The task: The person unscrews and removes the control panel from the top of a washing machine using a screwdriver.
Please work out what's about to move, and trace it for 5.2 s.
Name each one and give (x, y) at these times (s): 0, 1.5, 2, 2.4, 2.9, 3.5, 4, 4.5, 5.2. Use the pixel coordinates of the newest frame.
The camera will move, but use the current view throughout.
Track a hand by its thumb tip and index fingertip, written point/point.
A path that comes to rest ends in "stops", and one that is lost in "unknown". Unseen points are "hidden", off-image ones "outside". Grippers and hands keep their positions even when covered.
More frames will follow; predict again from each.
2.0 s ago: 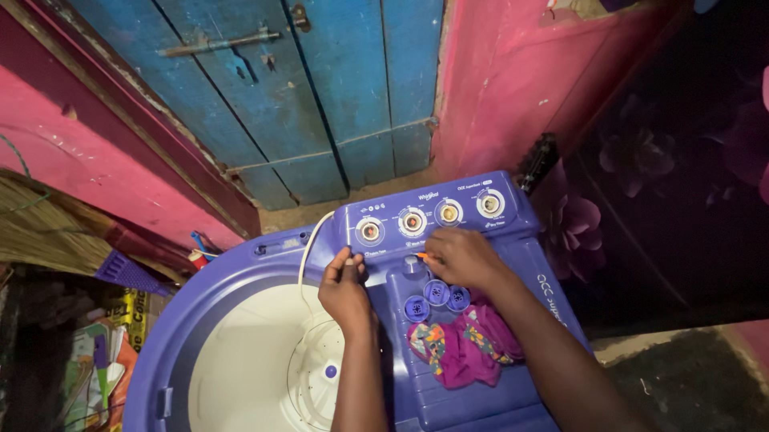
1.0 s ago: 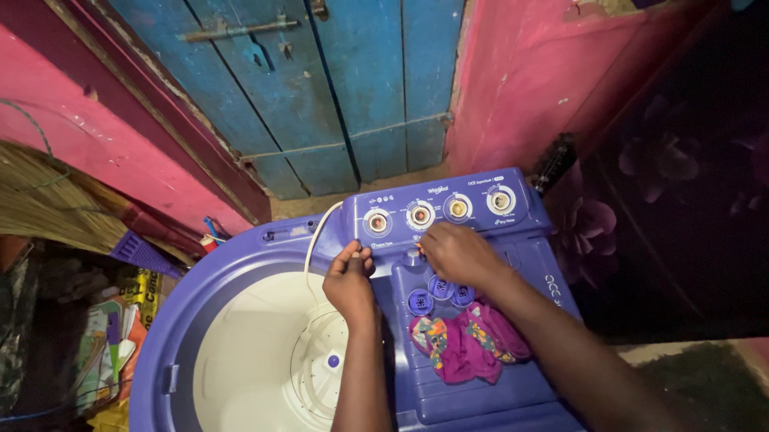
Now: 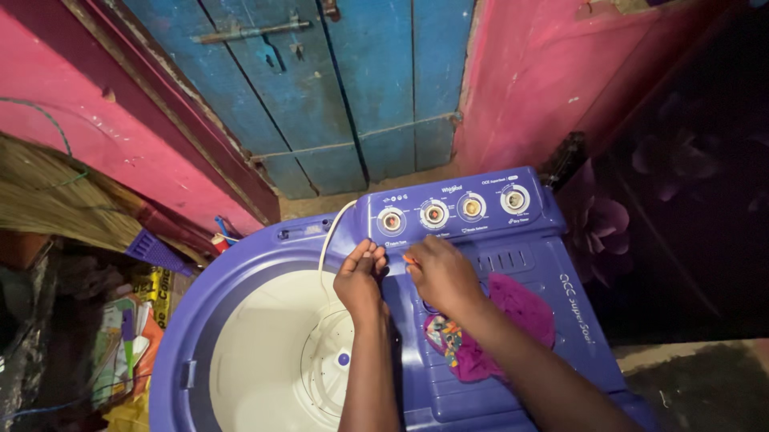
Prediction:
small orange and green screwdriver: (410, 259) (433, 253) (428, 250) (433, 249) (435, 248) (431, 254) (425, 253) (421, 252) (411, 250)
right hand: (409, 269)/(410, 258) (440, 263)/(440, 253) (429, 257)/(436, 253) (435, 255)/(440, 251) (434, 253)/(438, 249) (437, 258)/(439, 254) (430, 257)/(435, 256) (425, 257)/(427, 252) (415, 253)/(418, 250)

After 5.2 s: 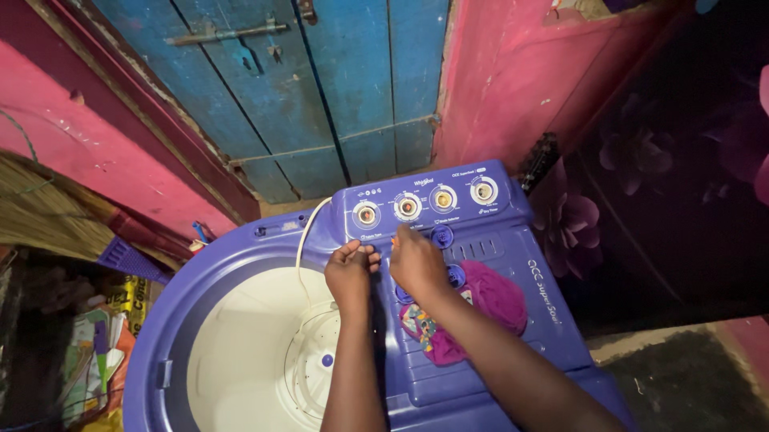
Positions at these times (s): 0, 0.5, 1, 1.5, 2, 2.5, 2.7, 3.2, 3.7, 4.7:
small orange and green screwdriver: (394, 242) (396, 245) (365, 251) (392, 246) (380, 254) (370, 267) (360, 256) (371, 254) (379, 255) (407, 250)
left hand: (361, 247)/(359, 243) (361, 243)/(361, 242) (357, 245)/(348, 232) (349, 248)/(342, 237) (376, 252)/(381, 270) (373, 256)/(379, 263) (362, 256)/(367, 260) (373, 259)/(373, 261) (379, 265)/(378, 260) (409, 259)/(407, 255)
right hand: (398, 246)/(401, 242) (398, 249)/(409, 240) (367, 259)/(375, 261) (391, 251)/(397, 253) (384, 256)/(388, 261) (381, 254)/(379, 252) (437, 223)/(443, 195) (478, 232)/(463, 193) (481, 232)/(486, 173) (507, 192)/(517, 191)

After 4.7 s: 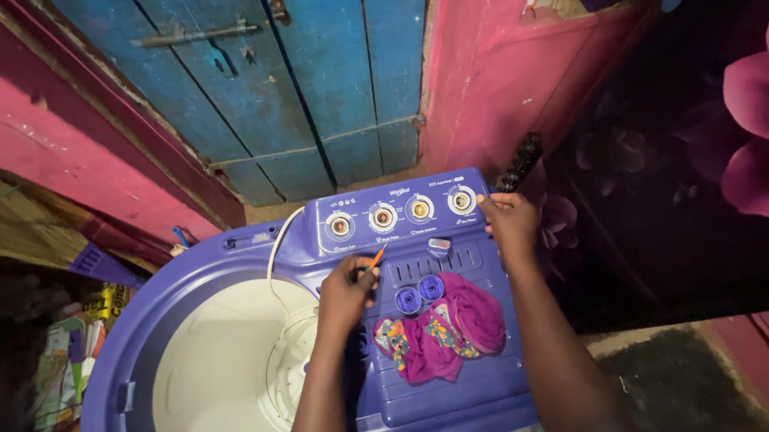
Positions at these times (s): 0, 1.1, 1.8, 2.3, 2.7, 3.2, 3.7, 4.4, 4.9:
small orange and green screwdriver: (375, 262) (382, 257) (384, 262) (388, 259) (391, 254) (377, 260) (374, 260) stops
left hand: (377, 271)/(374, 266) (382, 265)/(381, 262) (387, 266)/(379, 266) (391, 267)/(382, 263) (395, 262)/(386, 261) (380, 266)/(369, 269) (378, 267)/(367, 274) stops
right hand: (478, 200)/(489, 198) (479, 210)/(481, 222) (474, 215)/(480, 225) (475, 215)/(481, 224) (473, 214)/(480, 224) (473, 215)/(482, 224) (470, 215)/(476, 228) (401, 243)/(399, 213) (383, 248)/(364, 207)

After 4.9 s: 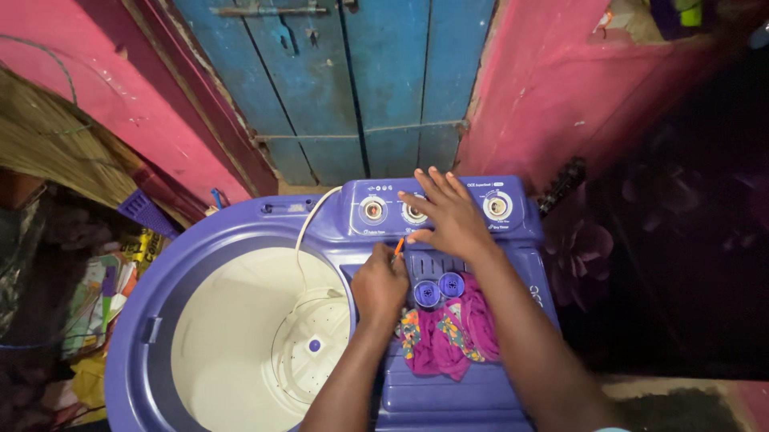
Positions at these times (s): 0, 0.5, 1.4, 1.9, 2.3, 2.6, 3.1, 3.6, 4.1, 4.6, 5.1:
small orange and green screwdriver: (398, 250) (398, 247) (379, 253) (375, 250) (371, 251) (379, 252) (357, 251) stops
left hand: (400, 254)/(390, 254) (401, 256)/(390, 252) (379, 259)/(370, 258) (373, 258)/(366, 257) (370, 256)/(363, 254) (379, 257)/(369, 258) (356, 255)/(344, 253) stops
right hand: (412, 239)/(401, 194) (410, 237)/(401, 195) (410, 238)/(404, 195) (405, 241)/(405, 193) (402, 240)/(403, 188) (400, 241)/(403, 188) (400, 239)/(403, 187) (398, 238)/(402, 186) (393, 242)/(400, 182) (390, 239)/(402, 182) (391, 174)/(406, 174)

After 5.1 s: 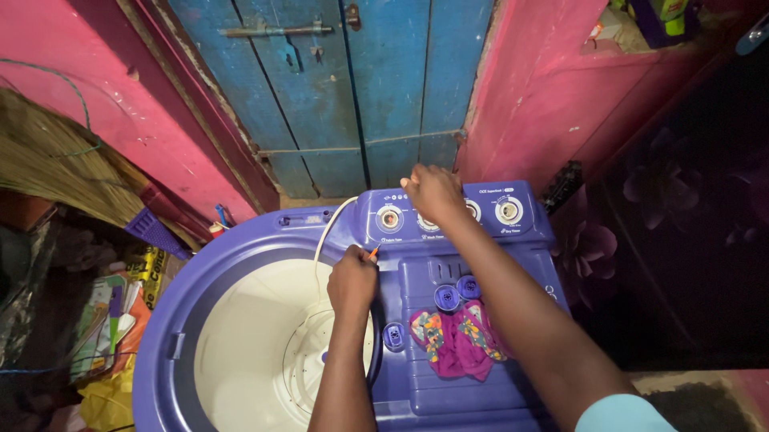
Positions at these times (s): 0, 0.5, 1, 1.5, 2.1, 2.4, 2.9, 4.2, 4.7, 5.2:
small orange and green screwdriver: (373, 253) (371, 251) (363, 247) (358, 250) (359, 238) (355, 236) (362, 239) (551, 199) stops
left hand: (373, 257)/(365, 262) (369, 256)/(364, 260) (361, 250)/(359, 255) (360, 249)/(356, 252) (359, 240)/(360, 241) (356, 237)/(355, 235) (360, 235)/(363, 235) (359, 204)/(355, 218) (360, 199)/(356, 209) (363, 190)/(358, 202)
right hand: (404, 181)/(417, 181) (410, 193)/(419, 188) (411, 218)/(418, 187) (373, 242)/(380, 193) (365, 238)/(373, 205) (367, 235)/(373, 211) (367, 258)/(369, 239) (533, 198)/(541, 205) stops

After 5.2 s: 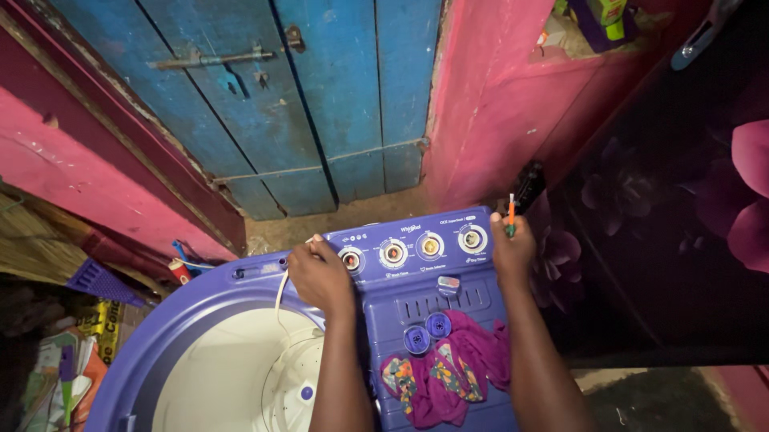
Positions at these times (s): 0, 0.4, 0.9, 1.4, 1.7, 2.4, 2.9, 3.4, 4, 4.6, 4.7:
left hand: (317, 237)/(314, 250) (318, 237)/(320, 251) (316, 238)/(320, 253) (339, 224)/(331, 240) (334, 221)/(331, 234) (367, 217)/(359, 223) (396, 221)/(388, 228) (411, 213)/(400, 219) (469, 213)/(452, 208) (429, 211)/(418, 211) (429, 212)/(419, 209)

